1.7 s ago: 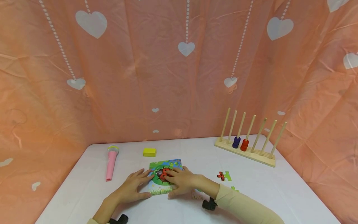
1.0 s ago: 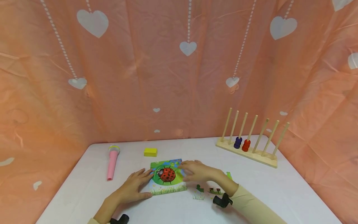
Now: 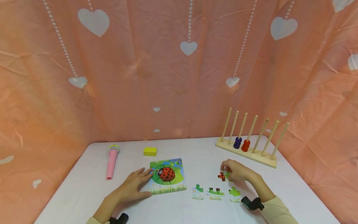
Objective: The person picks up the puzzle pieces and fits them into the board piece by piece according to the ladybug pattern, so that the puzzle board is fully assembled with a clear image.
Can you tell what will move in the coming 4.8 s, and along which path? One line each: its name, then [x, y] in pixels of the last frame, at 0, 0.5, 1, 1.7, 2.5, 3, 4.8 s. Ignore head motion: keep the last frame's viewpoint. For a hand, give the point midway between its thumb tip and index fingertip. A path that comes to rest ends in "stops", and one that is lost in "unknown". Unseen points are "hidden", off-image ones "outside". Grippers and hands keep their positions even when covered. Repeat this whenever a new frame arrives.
red and green puzzle piece: [224, 176] [225, 176] [225, 175] [188, 169] [179, 169] [178, 171] [176, 173]
right hand: [224, 176] [223, 176] [221, 177] [184, 170] [175, 171] [173, 173] [172, 188]

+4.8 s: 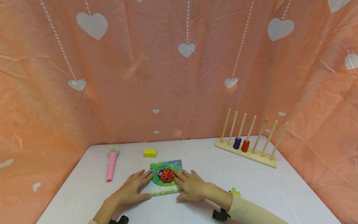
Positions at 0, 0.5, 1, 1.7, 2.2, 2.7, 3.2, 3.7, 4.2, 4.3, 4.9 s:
white and dark green corner puzzle piece: [198, 194] [198, 194] [198, 194] [198, 194] [198, 194] [197, 194] [197, 193] [173, 184] [156, 186] stops
right hand: [172, 189] [170, 191] [170, 191] [173, 189] [190, 194] [192, 195] [192, 195] [169, 182] [153, 182] [153, 182] [152, 186]

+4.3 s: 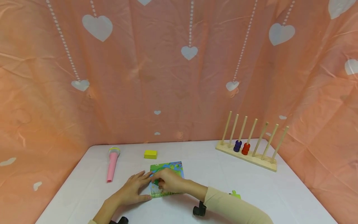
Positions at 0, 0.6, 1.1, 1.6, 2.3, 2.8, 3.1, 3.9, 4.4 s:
right hand: [153, 183] [153, 187] [153, 186] [154, 185] [153, 187] [154, 188] [154, 188] [152, 189] [153, 194]

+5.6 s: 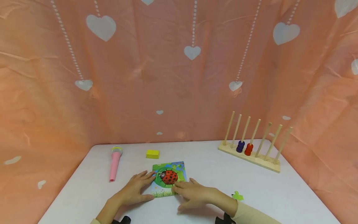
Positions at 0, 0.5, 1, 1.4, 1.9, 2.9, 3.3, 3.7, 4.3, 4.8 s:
grass puzzle piece with ladybug legs: hidden [213, 198] [216, 201] [215, 201] [215, 203] [214, 203] [214, 204] [210, 204] [174, 187] [169, 188]
right hand: [172, 200] [210, 205] [216, 204] [214, 204] [215, 203] [212, 204] [212, 206] [205, 205] [173, 185] [166, 183]

